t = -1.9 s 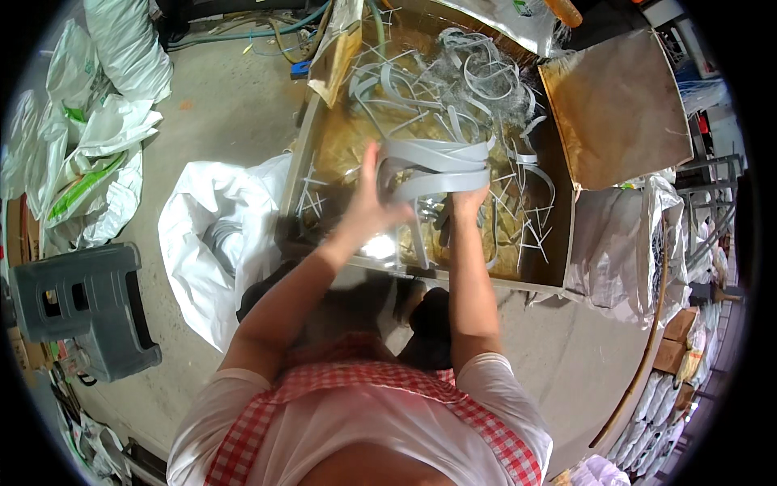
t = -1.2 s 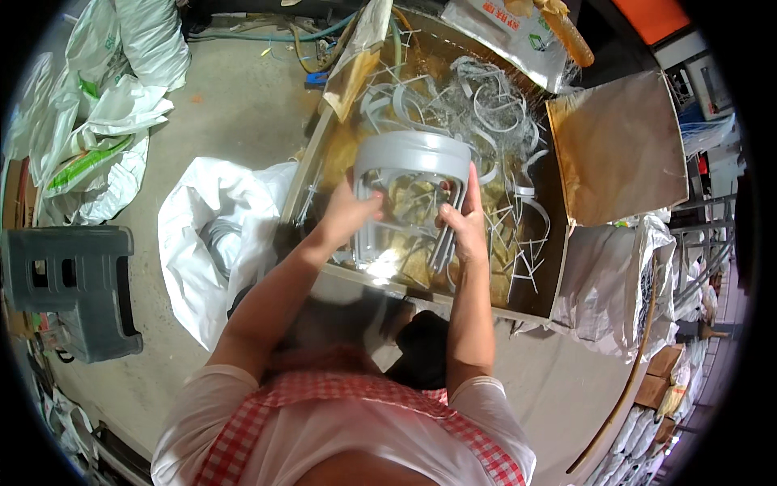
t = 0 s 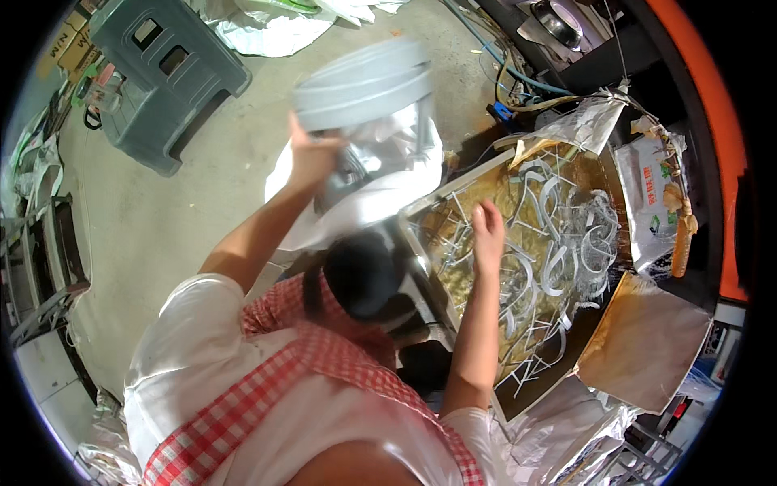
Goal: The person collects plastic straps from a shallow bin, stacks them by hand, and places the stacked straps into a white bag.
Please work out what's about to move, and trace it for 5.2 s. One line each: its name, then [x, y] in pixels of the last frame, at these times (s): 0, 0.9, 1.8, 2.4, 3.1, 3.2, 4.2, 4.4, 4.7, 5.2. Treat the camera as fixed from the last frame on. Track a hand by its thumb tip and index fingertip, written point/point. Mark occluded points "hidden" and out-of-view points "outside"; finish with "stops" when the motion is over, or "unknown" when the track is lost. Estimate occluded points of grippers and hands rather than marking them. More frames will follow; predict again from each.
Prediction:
stack of gray U-shaped plastic straps: [362, 95] [329, 173] [348, 168] stops
stack of gray U-shaped plastic straps: hidden hidden hidden [467, 241] [482, 228] [485, 226] [518, 239] [513, 227] [536, 220] [544, 237]
left hand: [347, 142]/[331, 116] [351, 182]/[359, 174] [492, 306]/[494, 298] [483, 306]/[489, 296] [491, 290]/[504, 274] [495, 286]/[509, 267] [532, 254]/[525, 254] [515, 254]/[514, 249] [533, 236]/[537, 227] [509, 261]/[530, 252]
right hand: [473, 211]/[485, 202] [416, 208]/[435, 191] [486, 233]/[473, 240] [482, 226]/[475, 234] [508, 222]/[491, 211] [511, 223]/[495, 212] [492, 269]/[515, 255] [513, 271]/[515, 268] [506, 280]/[478, 276] [508, 272]/[497, 260]

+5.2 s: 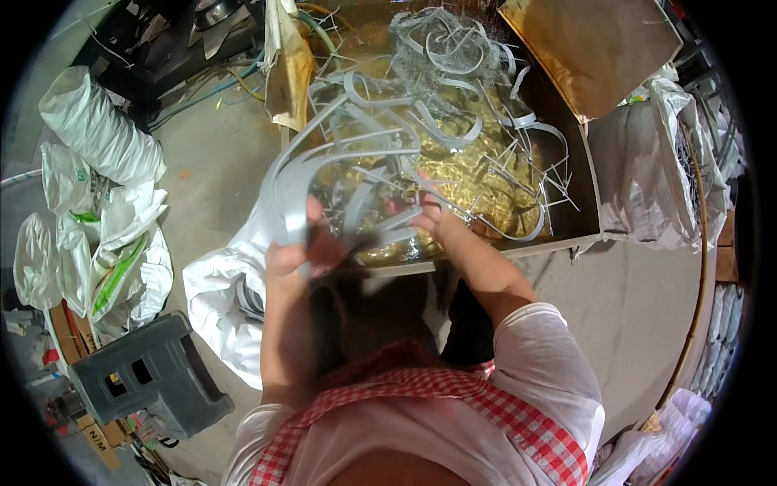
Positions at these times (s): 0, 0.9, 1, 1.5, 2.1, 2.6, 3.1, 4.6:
stack of gray U-shaped plastic straps: [297, 194] [355, 200] [356, 198] [386, 186] [362, 222] [401, 179] [374, 182] [379, 155]
left hand: [297, 259]/[313, 214] [351, 293]/[360, 260] [348, 296]/[359, 263] [414, 222]/[413, 214] [312, 190]/[317, 179] [417, 232]/[414, 216] [398, 228]/[398, 210] [418, 210]/[410, 188]
right hand: [413, 175]/[396, 183] [479, 150]/[465, 155] [472, 150]/[457, 153] [437, 160]/[476, 118] [516, 154]/[518, 160] [512, 145]/[513, 150] [490, 169]/[496, 172] [491, 112]/[499, 134]

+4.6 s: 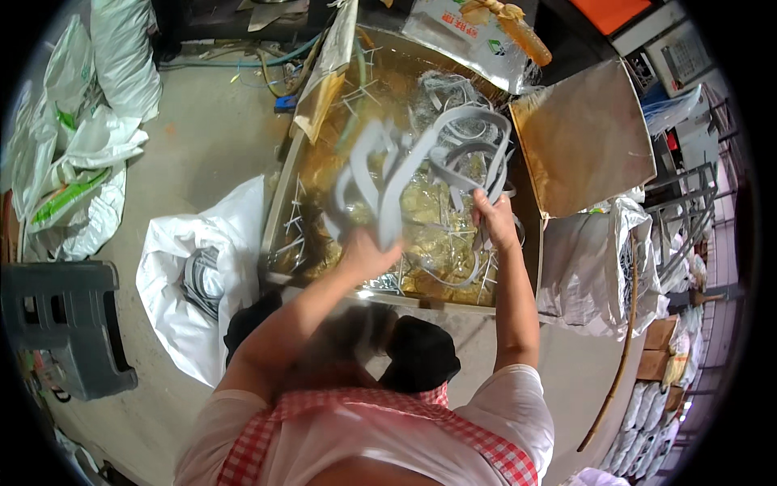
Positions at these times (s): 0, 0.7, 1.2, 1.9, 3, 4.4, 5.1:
stack of gray U-shaped plastic straps: [382, 188] [326, 186] [366, 233] [360, 228] [394, 252] [363, 127] [174, 280]
left hand: [400, 244]/[397, 224] [349, 200]/[348, 198] [356, 193]/[374, 198] [352, 202]/[365, 190] [379, 263]/[405, 238] [335, 189]/[313, 163] [192, 333]/[194, 332]
right hand: [481, 185]/[479, 204] [498, 183]/[495, 195] [401, 268]/[405, 255] [405, 228]/[403, 229] [389, 204]/[379, 199] [407, 221]/[410, 225] [221, 237]/[233, 198]

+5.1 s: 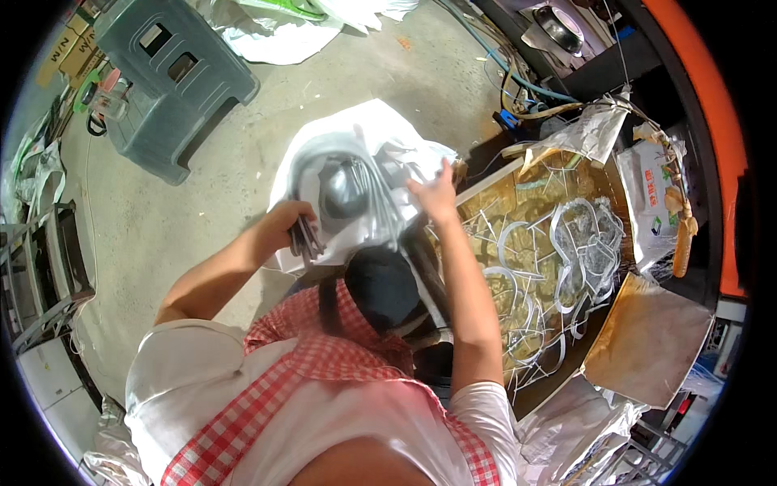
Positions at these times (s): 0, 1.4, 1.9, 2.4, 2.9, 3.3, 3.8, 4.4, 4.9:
stack of gray U-shaped plastic straps: [334, 158] [345, 179] [371, 180] stops
stack of gray U-shaped plastic straps: hidden [494, 275] [505, 267] [502, 298] [531, 279] [516, 284] [518, 253] [527, 262] [514, 290]
open white woven bag: [358, 176] [378, 179] stops
left hand: [310, 210]/[310, 211] [371, 172]/[364, 170] [499, 297]/[515, 278] [478, 309]/[496, 295] [494, 264]/[527, 250] [509, 274]/[517, 266] [523, 230]/[524, 222] [520, 265]/[527, 256] [527, 299]/[532, 302]
right hand: [419, 174]/[450, 157] [467, 286]/[480, 275] [486, 292]/[483, 285] [479, 280]/[487, 285] [510, 312]/[508, 304] [535, 304]/[539, 290] [536, 286]/[541, 280] [539, 302]/[546, 293] [526, 270]/[532, 255]

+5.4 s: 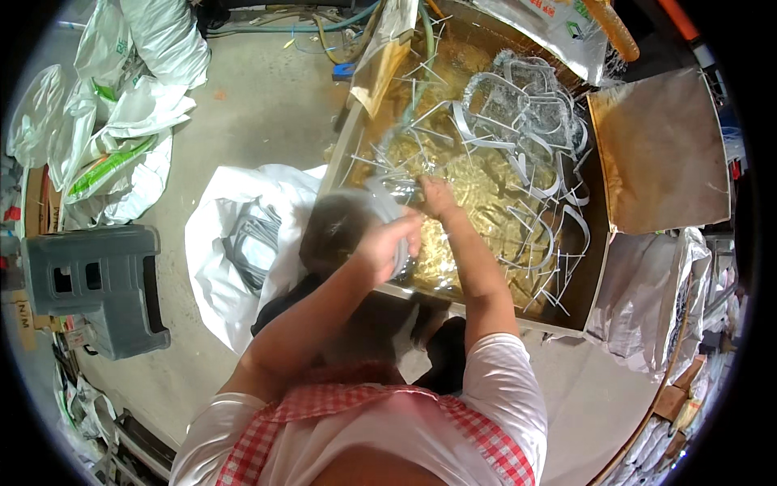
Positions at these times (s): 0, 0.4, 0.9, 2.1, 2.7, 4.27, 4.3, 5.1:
stack of gray U-shaped plastic straps: [382, 219] [406, 208] [430, 240] [411, 215] [419, 198] [446, 227] [441, 227] [448, 257]
left hand: [418, 221]/[420, 219] [427, 246]/[427, 227] [442, 283]/[456, 243] [425, 234]/[430, 216] [439, 246]/[447, 223] [458, 268]/[474, 241] [452, 269]/[472, 245] [423, 287]/[459, 263]
right hand: [417, 198]/[419, 182] [459, 237]/[457, 225] [473, 203]/[459, 206] [531, 253]/[531, 255] [500, 240]/[499, 239] [475, 180]/[474, 179] [474, 178]/[471, 175] [450, 225]/[443, 190]

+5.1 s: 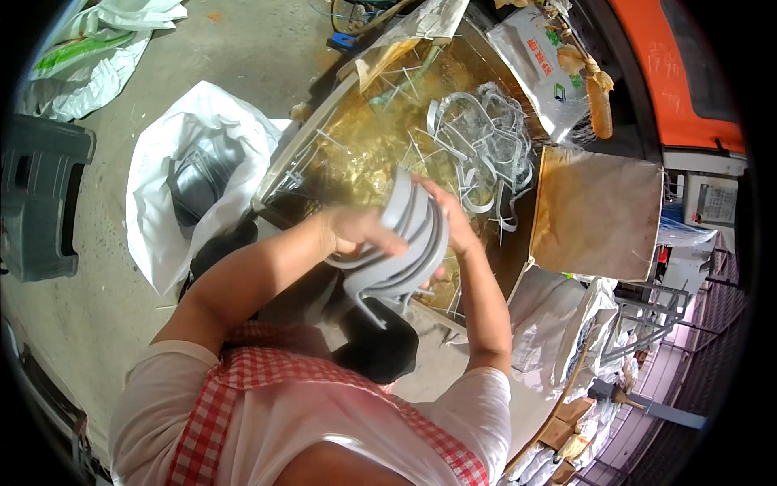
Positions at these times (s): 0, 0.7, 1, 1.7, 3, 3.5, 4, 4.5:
stack of gray U-shaped plastic straps: [410, 237] [432, 155] [425, 138] [399, 110] [245, 39] [258, 41] stops
left hand: [396, 255]/[427, 243] [412, 186]/[385, 128] [394, 179]/[388, 168] [368, 141]/[352, 118] [279, 94]/[279, 104] [292, 102]/[288, 111] [285, 105]/[279, 112] [288, 107]/[282, 114]
right hand: [412, 212]/[414, 179] [451, 193]/[454, 181] [517, 226]/[464, 189] [434, 227]/[425, 208] [325, 165]/[315, 166] [309, 172]/[301, 170] [309, 173]/[298, 172] [313, 169]/[301, 161]

